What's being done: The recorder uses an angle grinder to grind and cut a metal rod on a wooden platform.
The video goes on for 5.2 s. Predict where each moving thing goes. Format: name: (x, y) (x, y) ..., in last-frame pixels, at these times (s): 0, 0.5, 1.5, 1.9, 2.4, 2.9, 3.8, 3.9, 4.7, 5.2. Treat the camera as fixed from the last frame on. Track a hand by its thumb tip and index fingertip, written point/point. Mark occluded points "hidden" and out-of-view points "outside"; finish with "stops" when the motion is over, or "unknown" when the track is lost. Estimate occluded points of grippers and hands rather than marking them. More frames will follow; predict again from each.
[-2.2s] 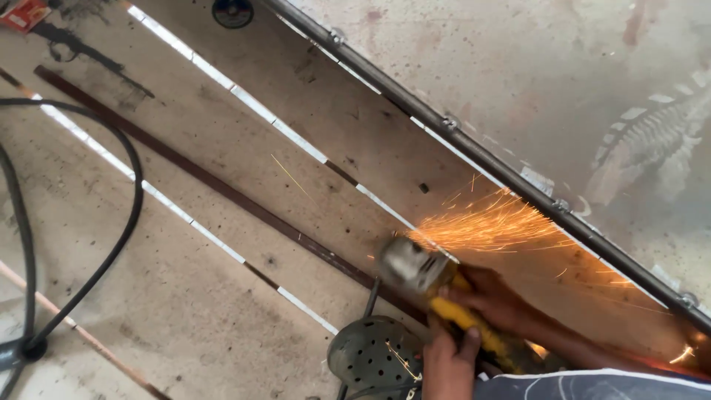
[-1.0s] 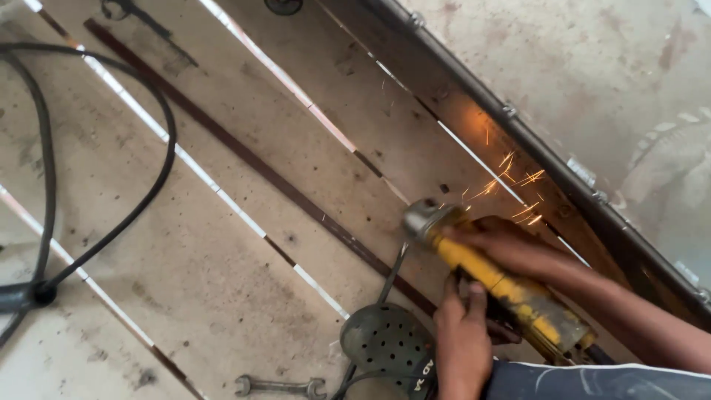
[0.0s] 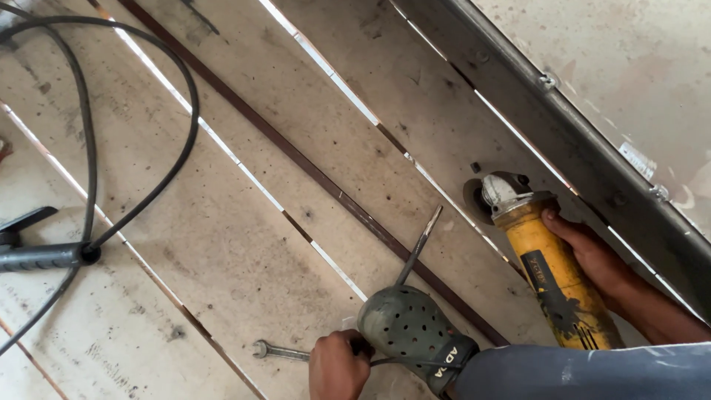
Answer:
yellow angle grinder: (541, 261) (531, 274) (510, 284) (509, 289) (508, 294) (522, 277) (509, 297) (511, 299) (510, 289) (550, 276)
thin gray metal rod: (364, 342) (372, 343) (399, 345) (399, 345) (399, 345) (399, 345) (399, 345) (399, 345) (399, 345) (376, 346)
left hand: (367, 348)/(369, 343) (368, 351)/(368, 344) (533, 322)/(500, 306) (540, 333)/(517, 310) (553, 344)/(529, 313) (558, 339)/(510, 297) (565, 346)/(541, 342) (561, 343)/(520, 327) (548, 349)/(517, 322) (368, 373)/(362, 351)
right hand: (547, 216)/(531, 243) (544, 240)/(526, 255) (499, 298)/(490, 271) (492, 290)/(485, 266) (498, 306)/(487, 269) (490, 276)/(489, 257) (497, 304)/(488, 278) (495, 311)/(482, 278) (477, 290)/(501, 272) (527, 262)/(533, 260)

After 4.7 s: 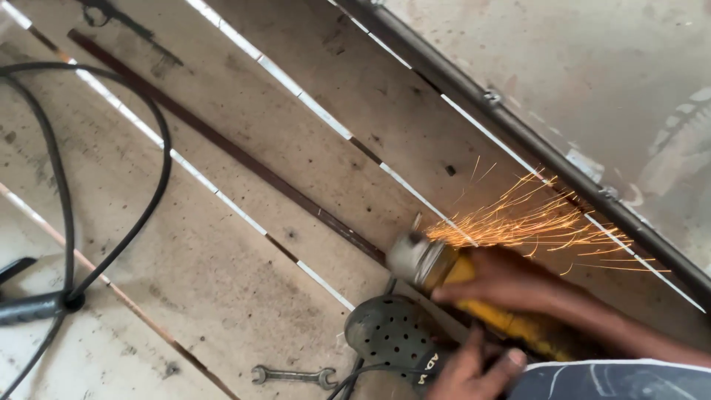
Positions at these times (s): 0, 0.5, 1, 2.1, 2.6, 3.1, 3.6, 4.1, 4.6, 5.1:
yellow angle grinder: (472, 291) (513, 271) (475, 292) (469, 272) (489, 259) (534, 239) (538, 249) (533, 247) (541, 247) (541, 250)
thin gray metal rod: (359, 362) (356, 357) (356, 358) (356, 343) (356, 344) (358, 339) (333, 321) (331, 324) (323, 329) (321, 331)
left hand: (509, 349)/(484, 321) (353, 384)/(346, 362) (347, 390)/(344, 367) (347, 372)/(350, 358) (356, 374)/(352, 348) (356, 368)/(352, 343) (320, 352)/(326, 326) (321, 354)/(326, 328) stops
right hand: (438, 297)/(463, 274) (488, 261)/(497, 255) (458, 302)/(461, 270) (455, 281)/(454, 258) (466, 252)/(467, 245) (507, 190)/(483, 232) (516, 198)/(488, 243) (511, 198)/(487, 238) (519, 203)/(494, 240) (517, 207)/(496, 243)

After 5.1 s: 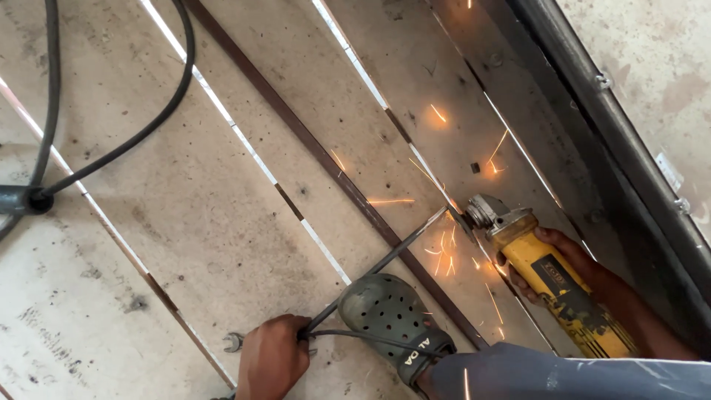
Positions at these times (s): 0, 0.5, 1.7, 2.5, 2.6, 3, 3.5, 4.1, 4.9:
yellow angle grinder: (550, 278) (547, 276) (530, 271) (525, 267) (524, 266) (526, 265) (533, 267) (524, 267) (548, 253)
thin gray metal rod: (320, 317) (318, 317) (323, 301) (319, 299) (320, 299) (319, 298) (318, 302) (315, 302) (307, 301)
left hand: (302, 340)/(310, 319) (299, 338)/(307, 320) (316, 311)/(316, 305) (317, 313)/(312, 305) (318, 313)/(313, 305) (316, 309)/(315, 296) (309, 309)/(309, 302) (308, 311)/(308, 304) (313, 313)/(306, 300)
right hand: (535, 231)/(504, 263) (533, 230)/(503, 259) (517, 229)/(506, 249) (513, 227)/(504, 246) (512, 226)/(505, 244) (512, 222)/(502, 240) (518, 224)/(507, 250) (510, 229)/(500, 244) (538, 205)/(493, 237)

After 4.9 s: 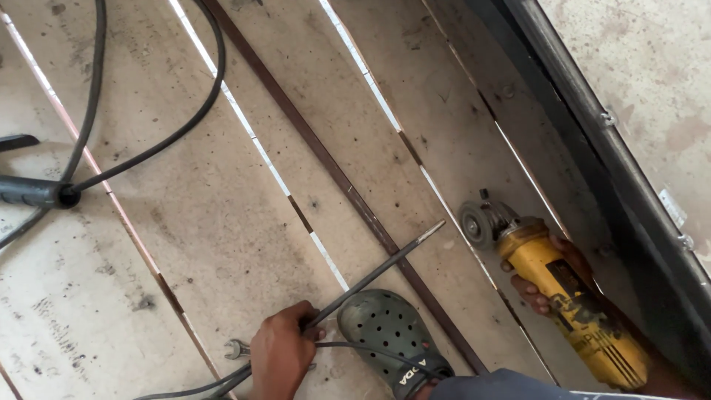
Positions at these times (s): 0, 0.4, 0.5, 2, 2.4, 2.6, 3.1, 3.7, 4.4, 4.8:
yellow angle grinder: (559, 289) (551, 297) (549, 294) (553, 294) (552, 289) (550, 288) (549, 280) (509, 247) (484, 239) (494, 236)
thin gray metal rod: (315, 319) (300, 316) (299, 317) (278, 298) (257, 301) (251, 305) (254, 312) (296, 304) (283, 305) (287, 304)
left hand: (321, 332)/(314, 318) (310, 318)/(306, 307) (311, 318)/(307, 307) (224, 322)/(236, 316) (238, 301)/(244, 306) (238, 294)/(247, 305) (248, 320)/(240, 322) (307, 301)/(300, 295) (307, 287)/(303, 283) (311, 289)/(306, 281)
right hand: (550, 240)/(504, 269) (539, 241)/(495, 270) (538, 242)/(497, 274) (560, 255)/(513, 282) (557, 251)/(511, 277) (555, 252)/(511, 277) (559, 245)/(513, 271) (491, 231)/(496, 229) (455, 233)/(470, 220) (459, 226)/(473, 214)

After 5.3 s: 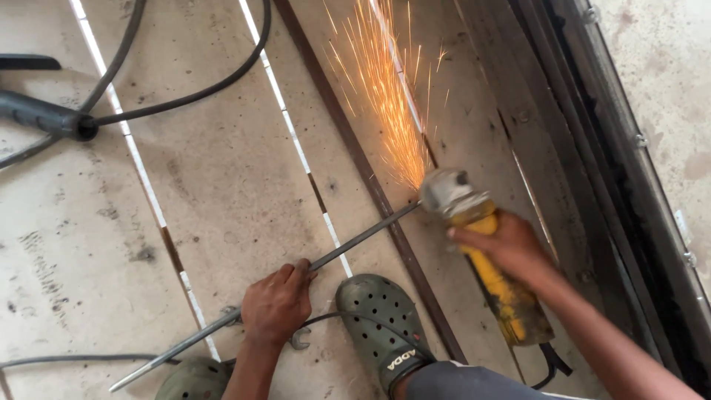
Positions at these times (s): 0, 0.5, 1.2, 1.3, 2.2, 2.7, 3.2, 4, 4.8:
yellow angle grinder: (487, 256) (483, 244) (476, 243) (467, 248) (472, 234) (464, 241) (481, 224) (473, 239) (461, 244)
right hand: (453, 235)/(467, 230) (458, 230)/(469, 228) (449, 224)/(459, 221) (441, 229)/(456, 222) (443, 210)/(455, 216) (430, 217)/(448, 218) (432, 202)/(458, 213) (436, 213)/(454, 219) (429, 222)/(447, 219)

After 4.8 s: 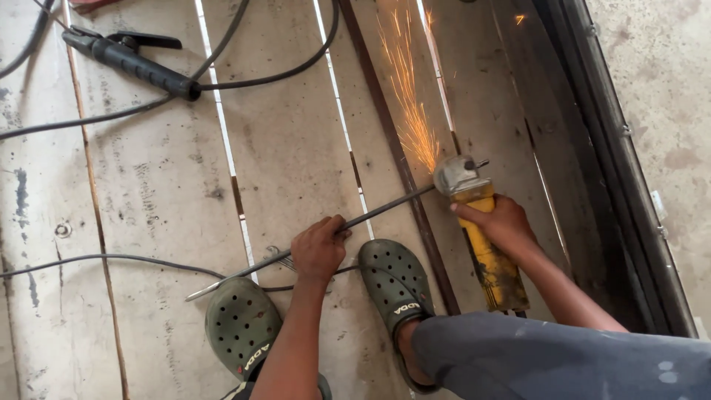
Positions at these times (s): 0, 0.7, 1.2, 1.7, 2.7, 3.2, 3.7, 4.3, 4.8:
yellow angle grinder: (484, 233) (494, 231) (506, 233) (520, 223) (534, 220) (516, 243) (497, 232) (498, 222) (497, 225)
thin gray metal rod: (320, 239) (325, 234) (326, 221) (330, 220) (328, 244) (346, 240) (356, 247) (353, 246) (348, 248)
left hand: (348, 230)/(340, 228) (348, 226)/(339, 226) (347, 215)/(338, 215) (346, 218)/(346, 206) (324, 244)/(319, 246) (383, 227)/(380, 220) (365, 236)/(366, 246) (367, 234)/(369, 236) (368, 232)/(369, 232)
right hand: (459, 208)/(474, 212) (466, 205)/(480, 209) (491, 207)/(499, 217) (508, 192)/(511, 207) (528, 192)/(533, 196) (504, 222)/(513, 226) (480, 227)/(493, 221) (480, 210)/(490, 206) (472, 212)/(488, 209)

